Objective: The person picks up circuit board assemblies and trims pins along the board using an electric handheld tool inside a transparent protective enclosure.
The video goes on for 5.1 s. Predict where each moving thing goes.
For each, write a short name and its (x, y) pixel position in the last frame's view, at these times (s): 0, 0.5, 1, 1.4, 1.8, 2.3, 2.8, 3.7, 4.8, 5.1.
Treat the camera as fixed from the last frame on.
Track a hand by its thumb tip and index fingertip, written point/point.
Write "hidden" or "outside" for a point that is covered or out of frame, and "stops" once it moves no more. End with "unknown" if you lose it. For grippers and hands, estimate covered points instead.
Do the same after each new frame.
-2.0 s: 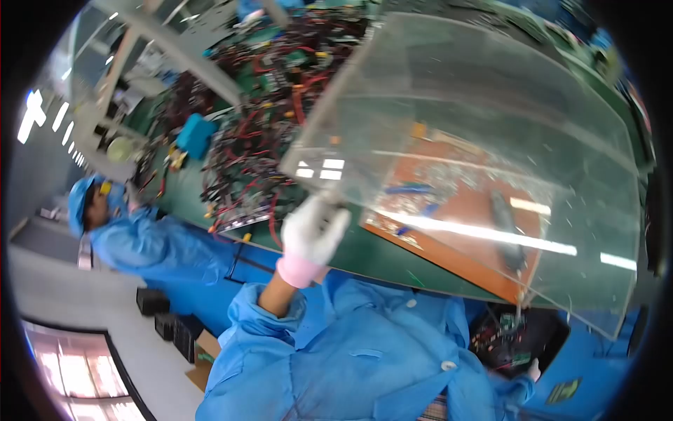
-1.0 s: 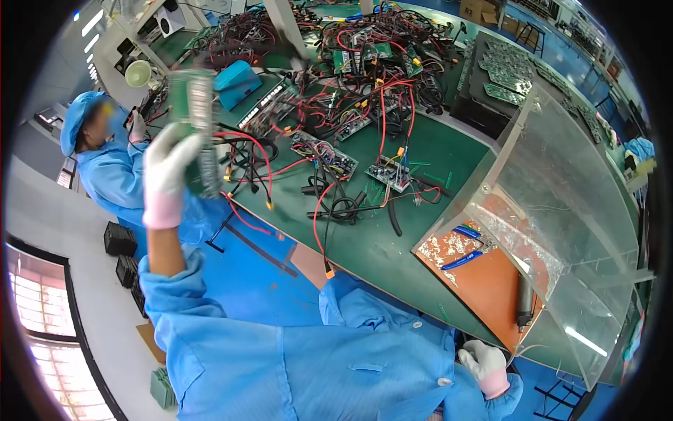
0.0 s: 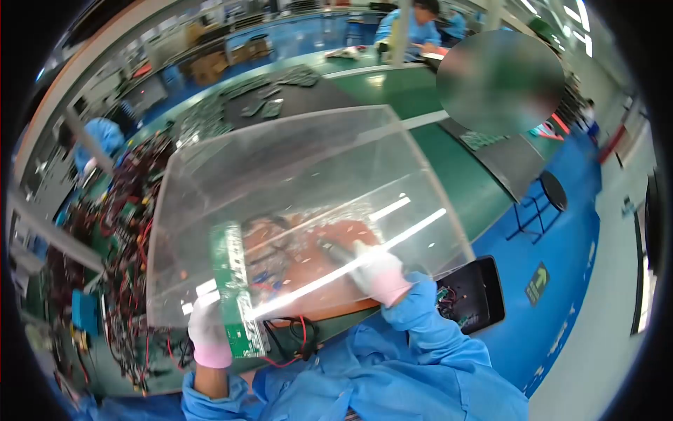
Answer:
long green circuit board with wires: (236, 289) (255, 241) (265, 238) (261, 237) (260, 240) (263, 241) stops
dark gray handheld power cutter: (345, 256) (356, 261) (368, 270) (345, 288) stops
left hand: (221, 298)/(238, 278) (241, 253)/(240, 238) (261, 245)/(254, 228) (265, 245)/(256, 228) (265, 250)/(253, 231) (268, 251)/(256, 234) (269, 248)/(256, 231) (275, 246)/(261, 232) (279, 255)/(256, 225) (277, 258)/(256, 227)
right hand: (348, 264)/(355, 250) (362, 254)/(344, 260) (393, 257)/(353, 267) (345, 306)/(348, 274) stops

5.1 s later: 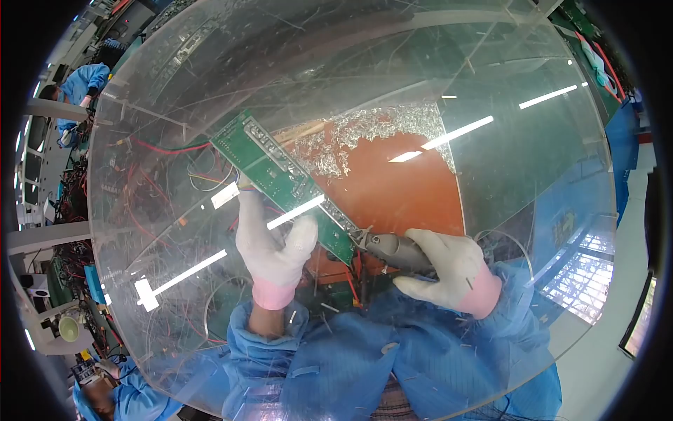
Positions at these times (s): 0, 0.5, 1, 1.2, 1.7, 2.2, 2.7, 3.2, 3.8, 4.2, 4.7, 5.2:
long green circuit board with wires: (286, 186) (284, 189) (283, 187) (284, 188) (283, 189) (286, 189) (296, 186) (295, 184) (319, 194) (333, 210) stops
dark gray handheld power cutter: (402, 252) (399, 254) (401, 254) (402, 254) (399, 251) (399, 250) (401, 251) (402, 260) (394, 264) (391, 272) (387, 281) (397, 269)
left hand: (305, 221)/(263, 166) (302, 223)/(263, 170) (303, 222)/(265, 169) (302, 222)/(263, 171) (301, 222)/(261, 171) (308, 224)/(267, 172) (312, 215)/(280, 161) (318, 210)/(274, 155) (320, 213)/(294, 154) (331, 221)/(324, 165) (331, 225)/(331, 178) (328, 226)/(323, 176)
right hand: (407, 282)/(413, 236) (403, 288)/(409, 241) (402, 285)/(406, 244) (403, 286)/(406, 243) (404, 282)/(410, 234) (404, 283)/(409, 235) (406, 281)/(411, 233) (404, 293)/(409, 244) (403, 291)/(408, 241) (397, 291)/(403, 246) (394, 300)/(400, 254) (402, 291)/(410, 244)

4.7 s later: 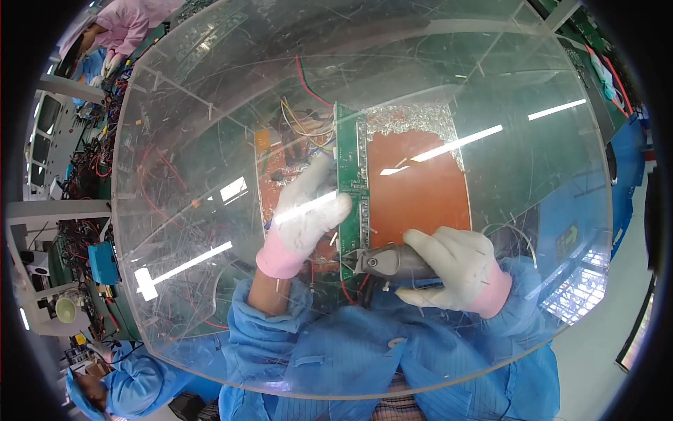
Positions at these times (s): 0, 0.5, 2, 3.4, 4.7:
long green circuit board with wires: (352, 192) (351, 191) (325, 179) (326, 184) (331, 186)
dark gray handheld power cutter: (400, 262) (409, 251) (412, 248) (421, 232) (418, 232)
left hand: (352, 201)/(351, 162) (349, 201)/(344, 159) (342, 213)/(306, 161) (344, 214)/(316, 169) (345, 211)/(320, 165)
right hand: (405, 282)/(413, 235) (413, 274)/(422, 227) (412, 281)/(424, 231) (417, 271)/(429, 222) (415, 264)/(429, 215)

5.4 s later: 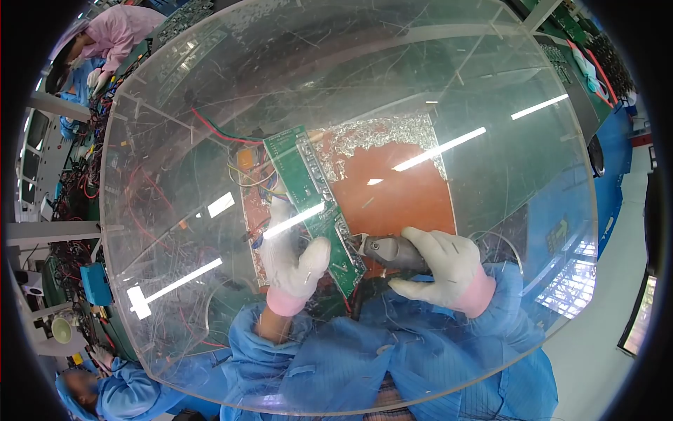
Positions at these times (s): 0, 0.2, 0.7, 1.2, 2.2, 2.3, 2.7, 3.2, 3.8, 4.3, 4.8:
long green circuit board with wires: (316, 208) (313, 209) (317, 211) (315, 212) (314, 216) (317, 218) (324, 225) (321, 225) (323, 221) (325, 221) (331, 222)
dark gray handheld power cutter: (400, 253) (397, 255) (397, 256) (398, 254) (399, 242) (394, 247) (391, 247) (393, 251) (390, 241) stops
left hand: (328, 241)/(297, 182) (328, 243)/(295, 183) (329, 240)/(304, 189) (327, 248)/(300, 184) (316, 240)/(308, 191) (314, 238)/(307, 191) (322, 245)/(308, 184) (323, 246)/(310, 188) (326, 252)/(319, 196) (326, 252)/(319, 194) (334, 255)/(319, 198)
right hand: (402, 279)/(410, 232) (401, 279)/(407, 234) (401, 279)/(408, 235) (399, 276)/(407, 232) (398, 278)/(409, 226) (395, 279)/(406, 228) (396, 268)/(403, 222) (396, 275)/(404, 226) (388, 265)/(400, 218) unknown

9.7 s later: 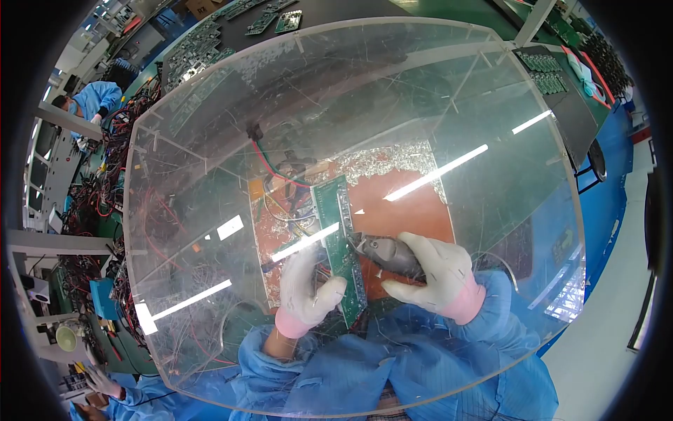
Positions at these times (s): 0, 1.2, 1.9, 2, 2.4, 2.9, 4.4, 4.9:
long green circuit board with wires: (340, 250) (345, 256) (346, 255) (348, 255) (347, 257) (344, 249) (354, 257) (355, 261)
dark gray handheld power cutter: (394, 256) (401, 248) (400, 248) (401, 245) (401, 244) (402, 241) (400, 255) (399, 255)
left hand: (351, 284)/(329, 232) (353, 288)/(333, 235) (355, 289)/(337, 239) (356, 288)/(336, 238) (354, 289)/(337, 241) (350, 274)/(339, 226) (353, 274)/(347, 220) (351, 278)/(351, 224)

